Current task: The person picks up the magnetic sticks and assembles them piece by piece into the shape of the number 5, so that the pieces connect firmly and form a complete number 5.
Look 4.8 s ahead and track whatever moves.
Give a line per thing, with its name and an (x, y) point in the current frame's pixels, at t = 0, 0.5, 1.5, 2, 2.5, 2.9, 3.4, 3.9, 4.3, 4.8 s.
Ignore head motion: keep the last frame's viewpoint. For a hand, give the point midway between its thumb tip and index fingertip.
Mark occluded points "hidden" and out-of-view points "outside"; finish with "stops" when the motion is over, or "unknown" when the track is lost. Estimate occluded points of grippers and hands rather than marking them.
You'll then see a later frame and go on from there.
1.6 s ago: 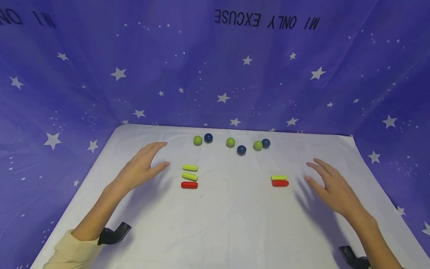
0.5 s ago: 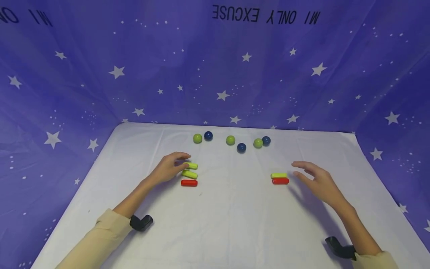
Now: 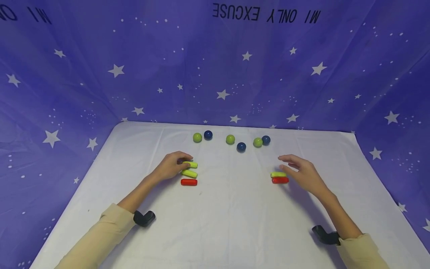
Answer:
yellow magnetic stick: (190, 164) (191, 164) (191, 164) (194, 163) (199, 163) (206, 161) (216, 160) (224, 160) (229, 159) (231, 158)
blue magnetic ball: (241, 147) (241, 147) (241, 147) (241, 147) (241, 147) (241, 149) (244, 153) (245, 156) stops
left hand: (189, 163) (189, 163) (189, 164) (193, 164) (199, 163) (205, 162) (215, 161) (224, 160) (228, 159) (230, 158)
right hand: (280, 164) (264, 157) (247, 150) (243, 147) (242, 146) (243, 148) (245, 153) (246, 156) stops

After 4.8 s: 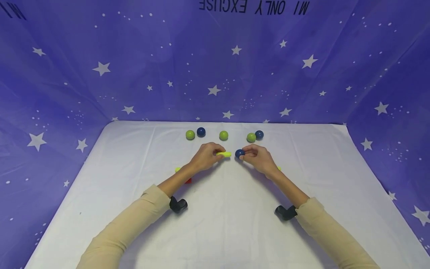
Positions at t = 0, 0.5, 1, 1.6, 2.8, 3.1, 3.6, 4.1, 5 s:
green magnetic ball: (224, 136) (224, 136) (224, 136) (224, 136) (223, 135) (224, 139) (216, 150) (216, 154) (217, 154)
left hand: (224, 155) (227, 154) (229, 154) (230, 155) (224, 133) (223, 137) (216, 148) (216, 153) (216, 153)

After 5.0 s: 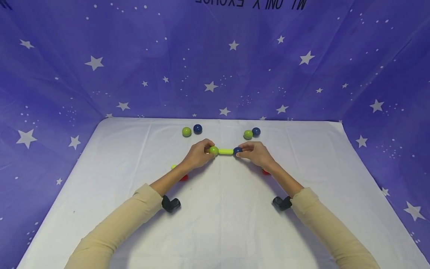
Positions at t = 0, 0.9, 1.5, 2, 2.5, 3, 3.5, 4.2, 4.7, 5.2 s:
yellow magnetic stick: (175, 167) (180, 170) (180, 168) (186, 163) (198, 160) (207, 162) (211, 163) stops
left hand: (213, 150) (180, 163) (177, 169) (184, 165) (196, 162) (206, 164) (209, 166) stops

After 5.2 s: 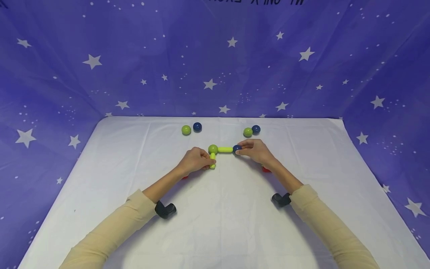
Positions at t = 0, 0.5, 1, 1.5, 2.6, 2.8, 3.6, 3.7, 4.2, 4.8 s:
green magnetic ball: (186, 130) (186, 130) (186, 130) (186, 130) (187, 130) (187, 131) (201, 161) (203, 165) (209, 173) (211, 172)
left hand: (211, 163) (211, 164) (211, 163) (199, 149) (184, 129) (184, 130) (199, 162) (201, 167) (207, 175) (209, 174)

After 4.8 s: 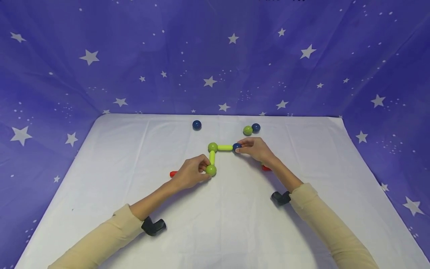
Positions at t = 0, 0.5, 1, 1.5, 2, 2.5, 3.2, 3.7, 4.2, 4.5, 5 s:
yellow magnetic stick: hidden hidden hidden (267, 162) (267, 162) (268, 162) (265, 159) (238, 166) (230, 170) (227, 171) (225, 170)

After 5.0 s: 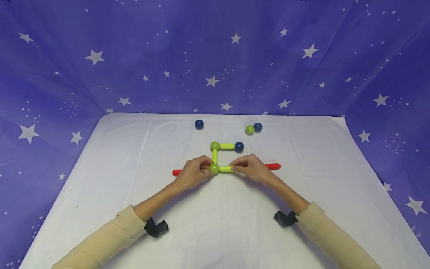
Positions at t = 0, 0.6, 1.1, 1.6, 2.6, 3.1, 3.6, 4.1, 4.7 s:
blue magnetic ball: (258, 127) (258, 127) (258, 127) (258, 127) (262, 129) (254, 147) (242, 168) stops
right hand: (229, 168) (231, 168) (256, 137) (259, 126) (263, 128) (255, 146) (243, 168) stops

